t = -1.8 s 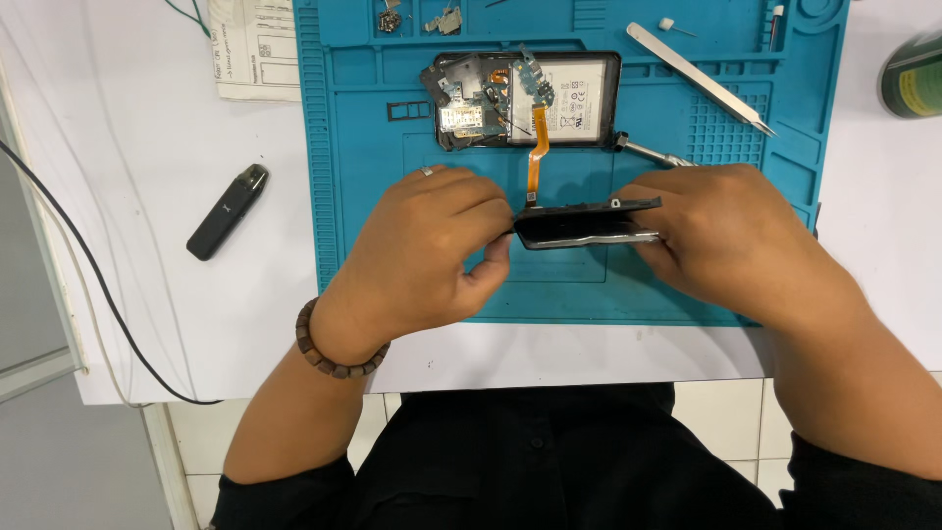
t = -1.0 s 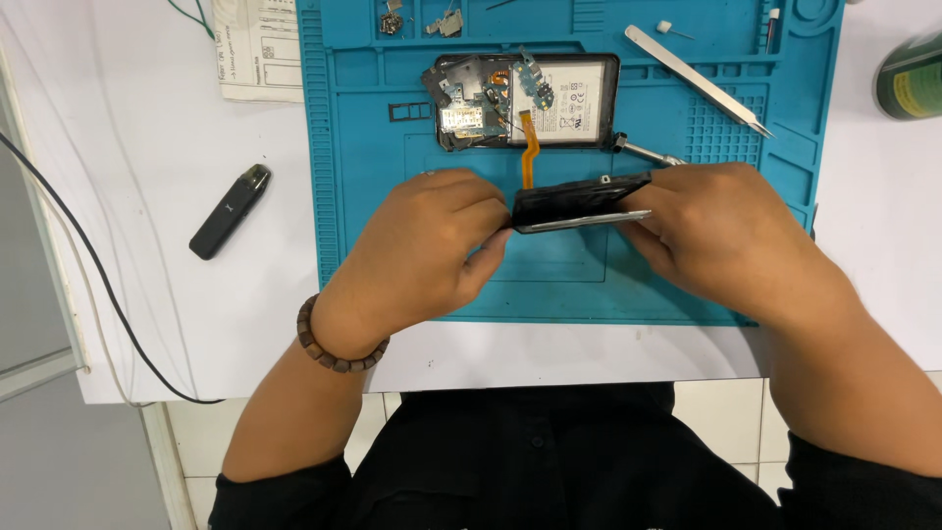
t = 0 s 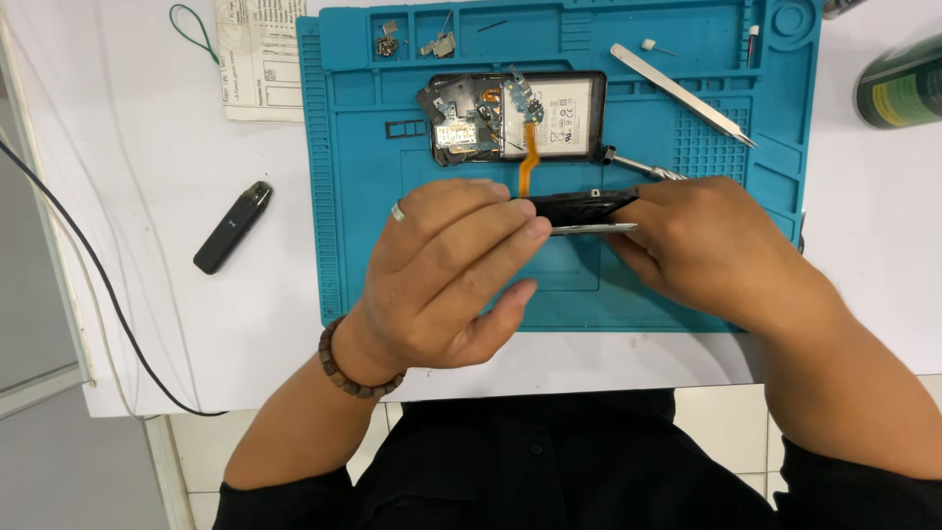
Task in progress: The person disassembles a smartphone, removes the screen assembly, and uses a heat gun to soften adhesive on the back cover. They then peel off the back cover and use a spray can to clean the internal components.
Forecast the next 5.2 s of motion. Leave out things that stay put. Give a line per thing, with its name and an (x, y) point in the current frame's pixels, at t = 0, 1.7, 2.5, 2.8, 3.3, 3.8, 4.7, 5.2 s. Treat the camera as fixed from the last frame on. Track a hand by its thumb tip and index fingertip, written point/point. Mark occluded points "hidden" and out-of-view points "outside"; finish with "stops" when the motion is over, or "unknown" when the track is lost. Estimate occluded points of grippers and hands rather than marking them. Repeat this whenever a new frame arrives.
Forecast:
black phone mid-frame: (581, 202) (559, 250) (520, 232) (531, 252) (528, 276) (530, 286) (581, 260) (709, 179)
phone screen panel with flex cable: (589, 228) (583, 268) (556, 236) (574, 243) (598, 252) (597, 264) (659, 258) (688, 251)
black card with gold logo: hidden (800, 187) (782, 166) stops
left hand: (527, 289)/(545, 236) (543, 305)/(544, 280) (544, 300)/(548, 249) (561, 310)/(540, 225) (561, 335)/(537, 244) (559, 342)/(535, 256) (568, 380)/(532, 252) (541, 336)/(528, 242)
right hand: (616, 245)/(620, 239) (729, 260)/(834, 199) (535, 303)/(546, 186) (551, 313)/(559, 198) (567, 320)/(580, 202) (566, 326)/(584, 212) (614, 333)/(620, 201) (728, 261)/(657, 174)

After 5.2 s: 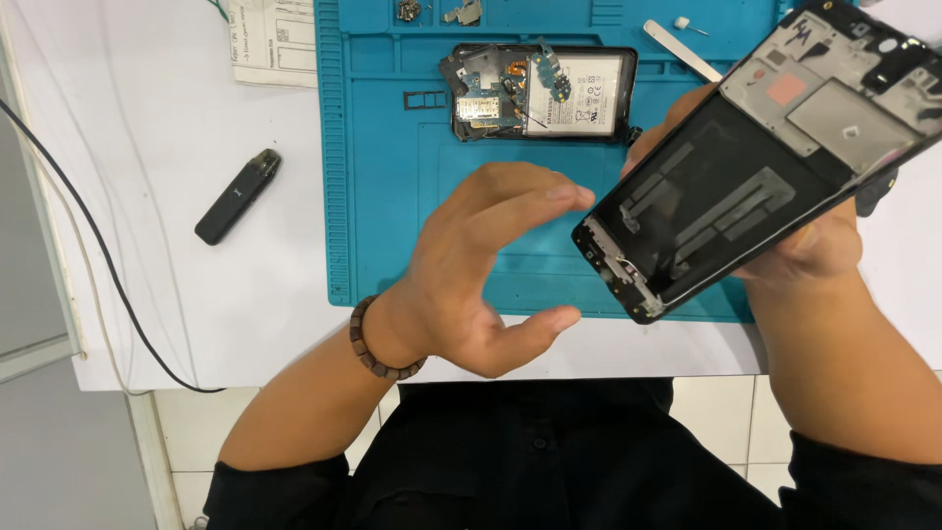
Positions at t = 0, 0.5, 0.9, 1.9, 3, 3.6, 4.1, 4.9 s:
black phone mid-frame: (765, 155) (702, 173) (585, 248) (569, 275) stops
phone screen panel with flex cable: (729, 233) (761, 227) (634, 257) (623, 302) (624, 314) (624, 319) stops
left hand: (575, 315)/(573, 214) (598, 321)/(592, 206) (594, 329)/(595, 193) (522, 258)/(625, 226) (563, 239)/(636, 232) (560, 240)/(635, 233) (568, 245)/(635, 232) (573, 244)/(632, 224)
right hand: (781, 241)/(707, 149) (696, 263)/(670, 188) (586, 315)/(618, 207) (602, 248)/(603, 253) (617, 240)/(614, 263) (611, 239)/(616, 272) (611, 237)/(617, 274) (603, 243)/(610, 272)

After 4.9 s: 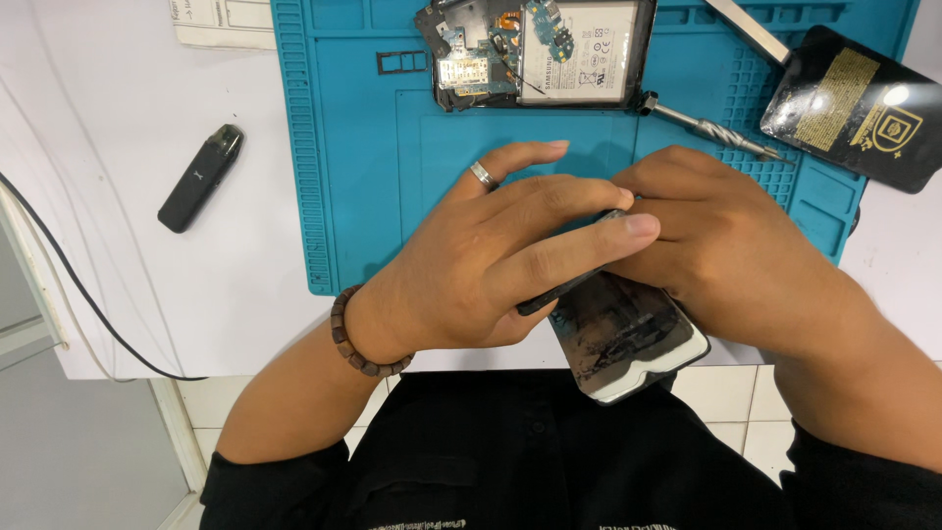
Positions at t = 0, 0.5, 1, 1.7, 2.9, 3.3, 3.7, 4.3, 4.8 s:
black phone mid-frame: (564, 286) (566, 280) (568, 272) (574, 256) (562, 230) (560, 222) (557, 217) (571, 247) (562, 230)
left hand: (571, 242)/(640, 229) (575, 244)/(638, 228) (561, 241)/(635, 224) (544, 249)/(619, 213) (538, 241)/(602, 188) (537, 234)/(595, 186) (535, 234)/(593, 179) (533, 239)/(616, 198) (535, 234)/(603, 183)
right hand: (606, 236)/(614, 270) (610, 235)/(623, 273) (608, 239)/(622, 273) (598, 252)/(597, 271) (594, 264)/(584, 265) (593, 266)/(584, 268) (589, 267)/(585, 262) (597, 256)/(591, 268) (594, 266)/(584, 267)

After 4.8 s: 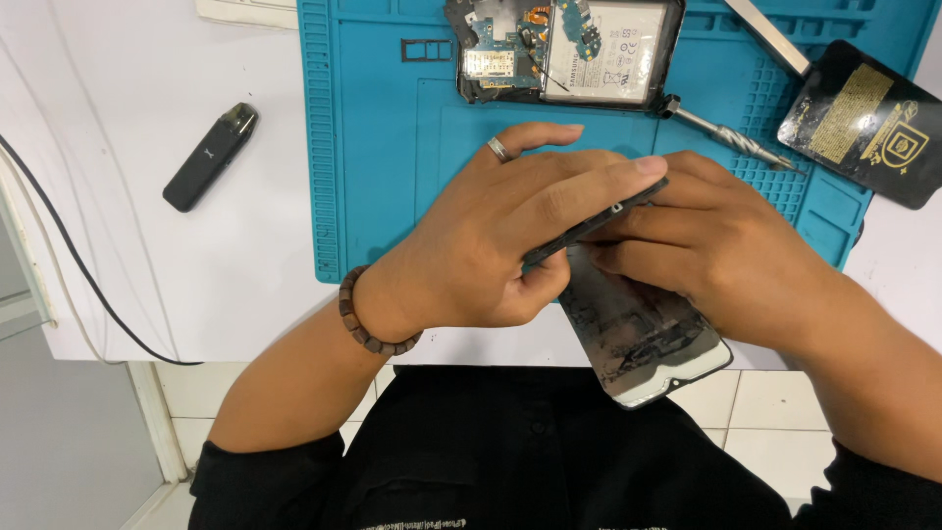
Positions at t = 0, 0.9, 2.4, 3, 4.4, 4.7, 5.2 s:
black phone mid-frame: (592, 225) (590, 218) (763, 339) (782, 195) (728, 164) (634, 167) (608, 171)
phone screen panel with flex cable: (636, 319) (634, 321) (689, 405) (733, 318) (745, 272) (668, 262) (638, 263)
left hand: (559, 229)/(642, 178) (556, 228)/(640, 178) (592, 300)/(599, 259) (589, 238)/(587, 216) (558, 238)/(546, 162) (579, 243)/(575, 154) (578, 208)/(579, 183)
right hand: (613, 265)/(603, 265) (610, 271)/(606, 270) (744, 275)/(714, 239) (674, 256)/(671, 237) (668, 250)/(670, 235) (623, 260)/(636, 241) (638, 282)/(630, 236)

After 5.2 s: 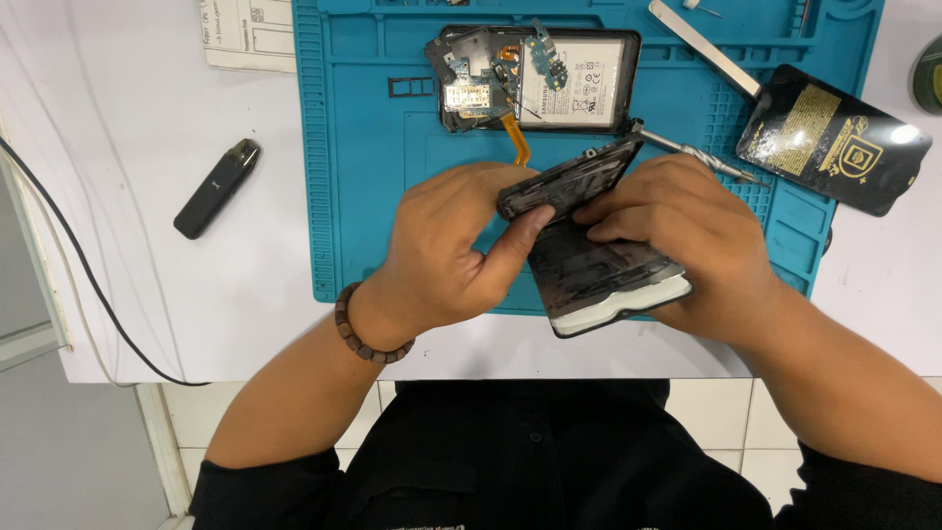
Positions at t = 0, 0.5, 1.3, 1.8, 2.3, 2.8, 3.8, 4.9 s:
black phone mid-frame: (568, 187) (564, 188) (567, 250) (566, 271) (602, 294) (611, 318) (605, 325) (593, 317)
phone screen panel with flex cable: (603, 271) (608, 259) (636, 237) (619, 230) (657, 275) (663, 293) (694, 287) (727, 281)
left hand: (542, 221)/(544, 199) (548, 236)/(548, 197) (595, 318)/(580, 180) (605, 330)/(549, 244) (624, 340)/(602, 352) (630, 332)/(614, 330) (643, 345)/(605, 332) (635, 346)/(589, 326)
right hand: (602, 288)/(595, 246) (610, 249)/(611, 222) (608, 301)/(614, 159) (602, 260)/(603, 173) (612, 232)/(614, 197) (626, 253)/(623, 218) (631, 247)/(633, 221) (644, 242)/(638, 228)

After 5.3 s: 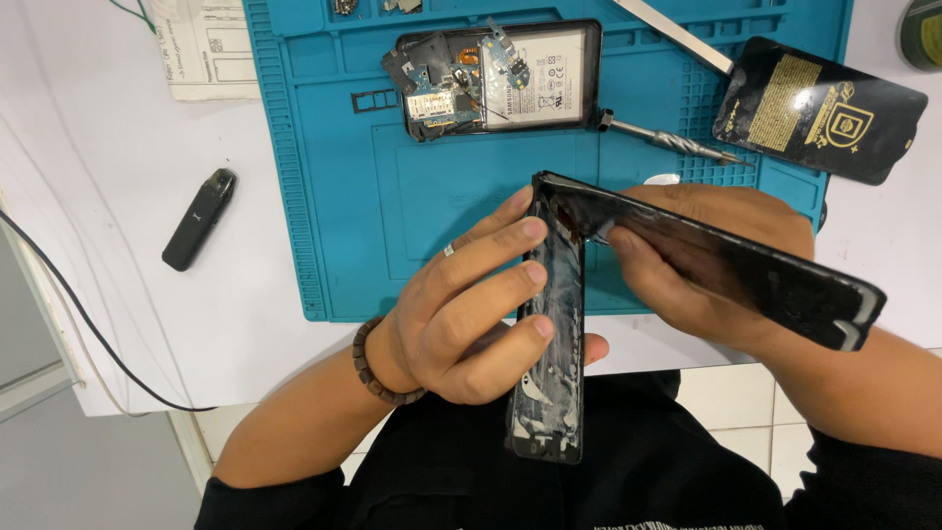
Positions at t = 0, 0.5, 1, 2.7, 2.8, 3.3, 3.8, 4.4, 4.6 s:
black phone mid-frame: (552, 327) (541, 323) (523, 320) (754, 170) (756, 178) (665, 255) (537, 276) (427, 236) (412, 190)
phone screen panel with flex cable: (714, 262) (726, 243) (736, 215) (785, 71) (795, 83) (737, 206) (681, 233) (642, 251) (593, 293)
left hand: (603, 355)/(547, 327) (593, 354)/(535, 313) (576, 359)/(519, 299) (553, 288)/(537, 229) (562, 291)/(538, 228) (590, 324)/(542, 241) (603, 379)/(539, 261) (466, 245)/(440, 167) (451, 228)/(450, 200)
right hand: (617, 237)/(613, 218) (624, 227)/(641, 260) (631, 228)/(596, 200) (666, 210)/(658, 177) (668, 212)/(659, 182) (660, 258)/(647, 244) (611, 211)/(616, 159) (569, 325)/(617, 181) (564, 340)/(583, 245)

